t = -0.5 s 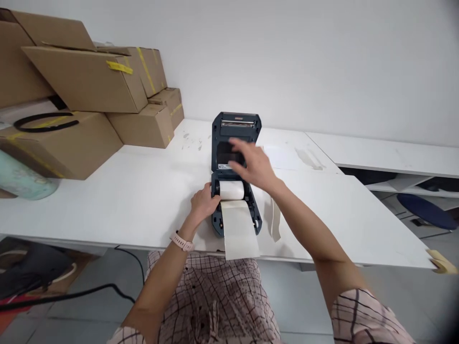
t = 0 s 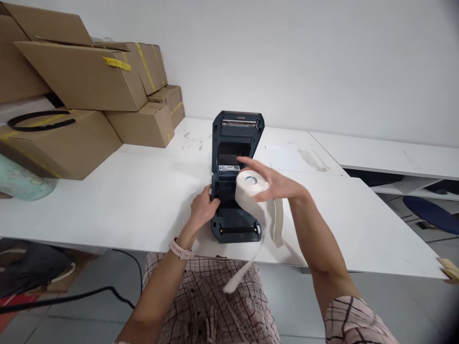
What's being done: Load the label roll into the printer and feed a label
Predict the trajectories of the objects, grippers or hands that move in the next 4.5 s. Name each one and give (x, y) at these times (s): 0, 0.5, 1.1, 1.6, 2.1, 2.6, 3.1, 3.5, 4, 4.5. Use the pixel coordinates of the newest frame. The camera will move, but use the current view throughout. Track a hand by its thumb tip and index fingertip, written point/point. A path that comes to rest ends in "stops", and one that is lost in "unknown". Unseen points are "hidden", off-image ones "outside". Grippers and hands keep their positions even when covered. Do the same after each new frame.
dark gray label printer: (234, 182) (234, 182) (234, 180) (234, 179) (235, 178) (236, 178) (236, 177) (236, 177) (237, 185) (238, 199)
large white label roll: (250, 188) (262, 178) stops
small white paper roll: (280, 195) (280, 195) (287, 188) (260, 195) (234, 201) stops
left hand: (216, 199)/(213, 186) (216, 199)/(214, 186) (216, 199)/(214, 186) (218, 199)/(215, 186) (225, 197)/(213, 180) stops
right hand: (243, 202)/(228, 163) (258, 182)/(257, 157) (287, 183)/(276, 180) (225, 212)/(215, 197) (234, 245)/(224, 226) (240, 234)/(229, 213) (234, 237)/(224, 218) (233, 240)/(225, 225) (271, 147)/(276, 124) (269, 183)/(252, 178)

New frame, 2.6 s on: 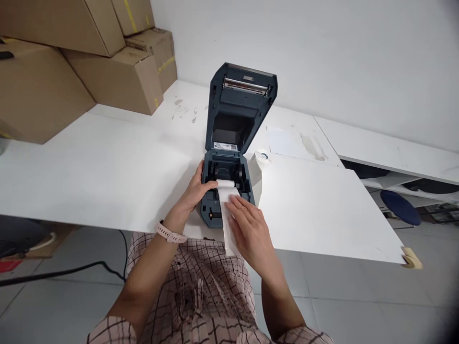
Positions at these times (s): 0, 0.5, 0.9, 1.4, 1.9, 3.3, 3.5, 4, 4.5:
dark gray label printer: (231, 159) (232, 157) (231, 158) (232, 168) (232, 185) (232, 184) stops
right hand: (230, 221)/(220, 198) (223, 224)/(214, 203) (222, 226)/(214, 210) (284, 122)/(295, 91) (274, 169)/(253, 161) (246, 226)/(232, 201) (244, 225)/(233, 200) (223, 218)/(227, 190) (256, 225)/(268, 197)

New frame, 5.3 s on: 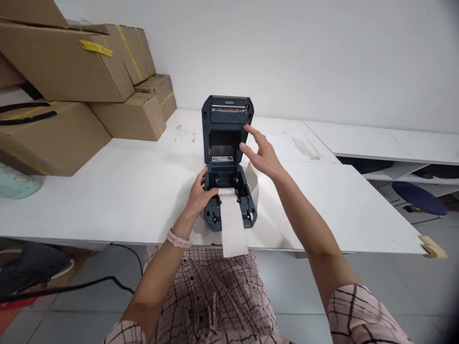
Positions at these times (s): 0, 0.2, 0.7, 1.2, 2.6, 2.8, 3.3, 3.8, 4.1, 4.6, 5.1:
dark gray label printer: (228, 171) (229, 171) (229, 170) (228, 172) (228, 170) (230, 169) (227, 170) (228, 167) (227, 167) (228, 169) (232, 189)
large white label roll: (252, 169) (252, 169) (252, 169) (252, 169) (226, 178) (223, 182) stops
small white paper roll: (227, 192) (227, 192) (224, 191) (297, 179) hidden (280, 182) stops
left hand: (218, 188)/(208, 167) (217, 189)/(208, 167) (213, 191)/(207, 166) (213, 190)/(208, 168) (214, 191)/(206, 165) (214, 192)/(205, 166) (214, 190)/(208, 166) (214, 191)/(208, 168) (215, 186)/(206, 169) (200, 177)/(206, 173) (192, 177)/(201, 171)
right hand: (240, 145)/(241, 126) (241, 143)/(240, 127) (224, 190)/(217, 188) (294, 185)/(291, 173) (225, 191)/(219, 172) (219, 196)/(215, 180) (224, 230)/(217, 201) (220, 233)/(219, 206) (218, 246)/(217, 211) (262, 114)/(256, 105) (258, 176)/(244, 164)

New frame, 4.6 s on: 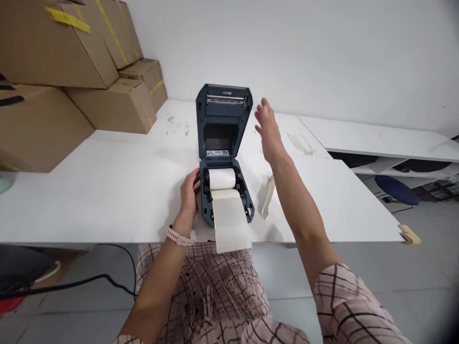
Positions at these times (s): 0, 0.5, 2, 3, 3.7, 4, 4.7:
dark gray label printer: (224, 164) (232, 186) (229, 192) (234, 195) (235, 186) (230, 174) (223, 160)
left hand: (195, 172)/(201, 168) (187, 172)/(195, 166) (236, 236)/(226, 249) (216, 221)/(198, 196) (207, 210)/(198, 182) (204, 166)/(199, 159) (206, 186)/(202, 166)
right hand: (261, 106)/(254, 96) (257, 171)/(242, 159) (247, 195)/(248, 178) (247, 222)/(260, 197) (269, 212)/(267, 182) (248, 138)/(263, 107) (213, 179)/(205, 161)

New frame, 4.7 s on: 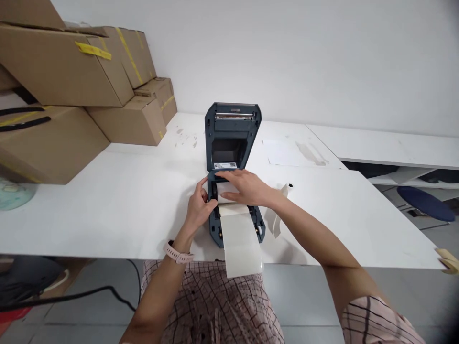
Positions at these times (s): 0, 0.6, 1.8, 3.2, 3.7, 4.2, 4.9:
dark gray label printer: (232, 178) (231, 178) (232, 178) hidden (231, 177) (235, 187) (233, 204)
large white label roll: (227, 192) (269, 175) stops
small white paper roll: (288, 189) hidden (252, 185) hidden (230, 199) (230, 199) hidden
right hand: (221, 194)/(213, 175) (262, 189)/(257, 141) (251, 193)/(239, 180) (251, 245)/(233, 233) (292, 187)/(281, 146) (287, 131)/(254, 130) (252, 217)/(253, 197)

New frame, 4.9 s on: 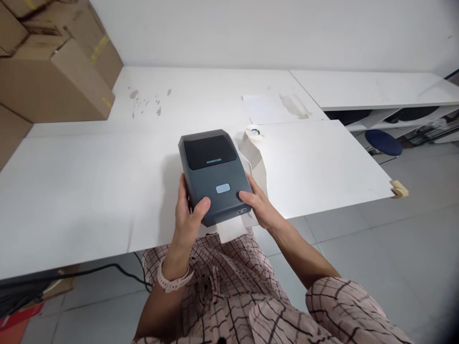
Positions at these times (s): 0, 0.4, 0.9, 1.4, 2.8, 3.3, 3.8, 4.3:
dark gray label printer: (215, 178) (214, 176) (216, 177) (214, 177) (211, 146) (210, 150) (210, 148) (213, 149)
large white label roll: (252, 139) (252, 139) (252, 139) (252, 139) (252, 139) (252, 139) (252, 139) (256, 126)
small white paper roll: hidden hidden hidden hidden (208, 178) (290, 153) (271, 158) (271, 158)
left hand: (208, 193)/(190, 167) (200, 229)/(205, 236) (230, 226)/(222, 248) (200, 220)/(184, 195) (194, 179)/(177, 148) (198, 177)/(176, 148) stops
right hand: (237, 189)/(235, 166) (236, 188)/(238, 164) (238, 190)/(245, 162) (222, 208)/(219, 192) (208, 180)/(195, 178) (289, 159)/(284, 147) (266, 150)/(260, 127) (245, 127)/(235, 125)

